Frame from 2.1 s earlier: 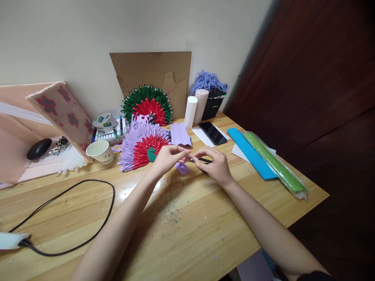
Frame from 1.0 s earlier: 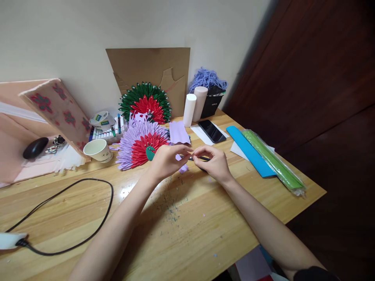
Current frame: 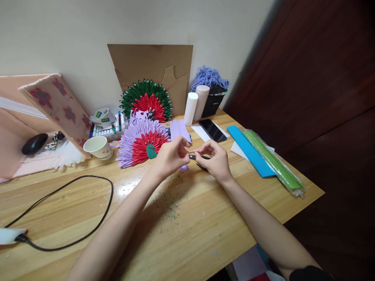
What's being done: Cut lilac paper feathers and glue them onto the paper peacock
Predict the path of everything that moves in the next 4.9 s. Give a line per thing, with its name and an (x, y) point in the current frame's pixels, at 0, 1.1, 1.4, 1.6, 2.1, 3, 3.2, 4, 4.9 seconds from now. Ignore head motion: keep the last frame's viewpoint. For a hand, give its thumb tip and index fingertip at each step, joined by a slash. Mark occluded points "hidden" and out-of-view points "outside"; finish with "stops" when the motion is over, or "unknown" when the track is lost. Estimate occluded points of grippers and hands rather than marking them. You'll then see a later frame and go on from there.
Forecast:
small lilac paper feather: (190, 155) (188, 156) (183, 149) (187, 154) (189, 154) stops
left hand: (186, 156)/(188, 148) (188, 157)/(189, 159) (183, 153)/(182, 156) (187, 155)/(187, 158) (190, 154)/(188, 160) (191, 155)/(189, 156) stops
right hand: (196, 153)/(202, 152) (190, 154)/(189, 155) (195, 150)/(196, 150) (192, 152)/(190, 152) (190, 153)/(190, 151) (190, 154)/(193, 155) stops

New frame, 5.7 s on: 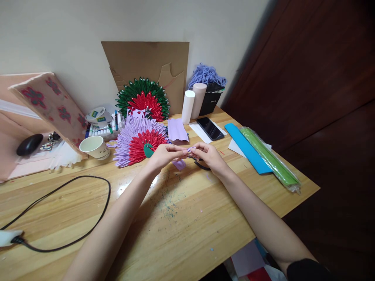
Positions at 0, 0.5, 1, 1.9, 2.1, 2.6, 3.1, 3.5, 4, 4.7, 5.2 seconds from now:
small lilac paper feather: (189, 151) (190, 152) (189, 152) (188, 156) (189, 156) (189, 154) (189, 153) (157, 162) (37, 245) outside outside
white hot glue gun: (6, 237) (6, 237) (6, 237) (6, 237) (6, 237) (6, 237) (6, 237) (6, 237) (6, 237) outside outside
left hand: (188, 153)/(189, 151) (189, 154)/(189, 153) (189, 155)/(188, 159) (188, 158)/(188, 161) (189, 157)/(189, 157) (186, 154)/(188, 157) (186, 154)/(186, 155) (161, 169)/(159, 166) (41, 242)/(46, 242) outside outside
right hand: (190, 150)/(190, 152) (189, 150)/(192, 152) (189, 150)/(191, 153) (192, 156)/(190, 157) (192, 156)/(191, 157) (192, 154)/(192, 152) (192, 151)/(193, 150) (160, 163)/(162, 161) (66, 220)/(74, 217) outside outside/(31, 279)

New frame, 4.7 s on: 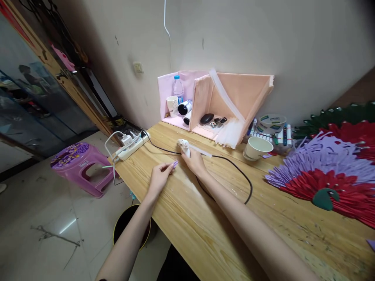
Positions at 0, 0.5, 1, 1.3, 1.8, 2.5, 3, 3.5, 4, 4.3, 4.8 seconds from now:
small lilac paper feather: (175, 164) (174, 164) (175, 166) (175, 166) (176, 167) (249, 192) (294, 212) (289, 215) stops
white hot glue gun: (185, 148) (195, 170) (196, 169) (196, 169) (200, 148) (195, 150) stops
left hand: (176, 165)/(176, 164) (174, 165)/(174, 164) (175, 166)/(175, 166) (175, 166)/(175, 165) (176, 167)/(176, 167) (252, 192)/(247, 191) (294, 212)/(289, 210) (288, 214)/(283, 212) (288, 214)/(282, 212) (288, 215)/(282, 214) (290, 218)/(285, 214)
right hand: (184, 153)/(183, 155) (195, 179)/(199, 190) (197, 178)/(199, 187) (196, 179)/(198, 186) (196, 157)/(197, 163) (276, 201)/(271, 191) (315, 225)/(310, 218) (304, 224)/(302, 222) (304, 224)/(301, 224) stops

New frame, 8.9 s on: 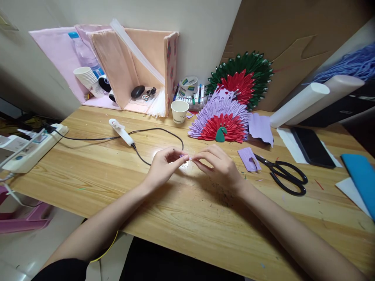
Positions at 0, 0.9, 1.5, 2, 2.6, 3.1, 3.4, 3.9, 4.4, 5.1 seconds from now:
small lilac paper feather: (186, 155) (188, 158) (188, 158) (177, 153) (98, 148) (96, 152) (98, 153) (99, 152) (98, 152) (99, 159)
white hot glue gun: (121, 131) (121, 131) (121, 131) (121, 131) (111, 133) (110, 145) (111, 146) (112, 146) (114, 146) (109, 134)
left hand: (190, 158)/(188, 158) (188, 152)/(186, 165) (188, 156)/(186, 164) (175, 152)/(173, 159) (93, 148)/(98, 150) (92, 153)/(97, 154) (95, 153)/(99, 155) (95, 153)/(99, 155) (94, 153)/(99, 155) (94, 162)/(99, 161)
right hand: (196, 161)/(193, 161) (200, 163)/(195, 165) (202, 166)/(192, 167) (202, 155)/(202, 156) (121, 141)/(123, 136) (122, 154)/(126, 159) (122, 157)/(127, 163) (122, 157)/(125, 161) (122, 158)/(123, 160) (113, 144)/(115, 141)

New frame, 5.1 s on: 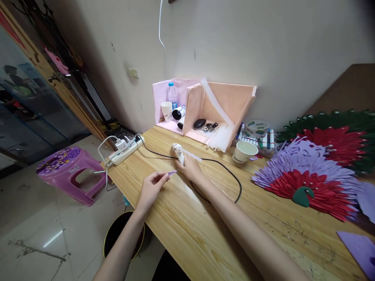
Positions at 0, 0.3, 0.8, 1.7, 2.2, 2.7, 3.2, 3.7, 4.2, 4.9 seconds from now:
small lilac paper feather: (172, 173) (203, 188) (309, 254) outside outside outside outside outside (311, 275) (303, 268)
lilac and red paper peacock: (305, 180) (305, 180) (305, 180) (299, 175) (304, 177) (251, 212) (241, 210) (238, 208) stops
left hand: (170, 175)/(170, 175) (203, 185)/(204, 189) (304, 243)/(296, 248) (321, 172)/(308, 140) (327, 169)/(306, 159) (291, 195)/(276, 183) (302, 273)/(292, 263) (290, 253)/(282, 255) stops
right hand: (178, 162)/(179, 160) (217, 180)/(212, 179) (331, 259)/(311, 252) outside outside outside outside outside (312, 278)/(327, 275) (305, 270)/(319, 266)

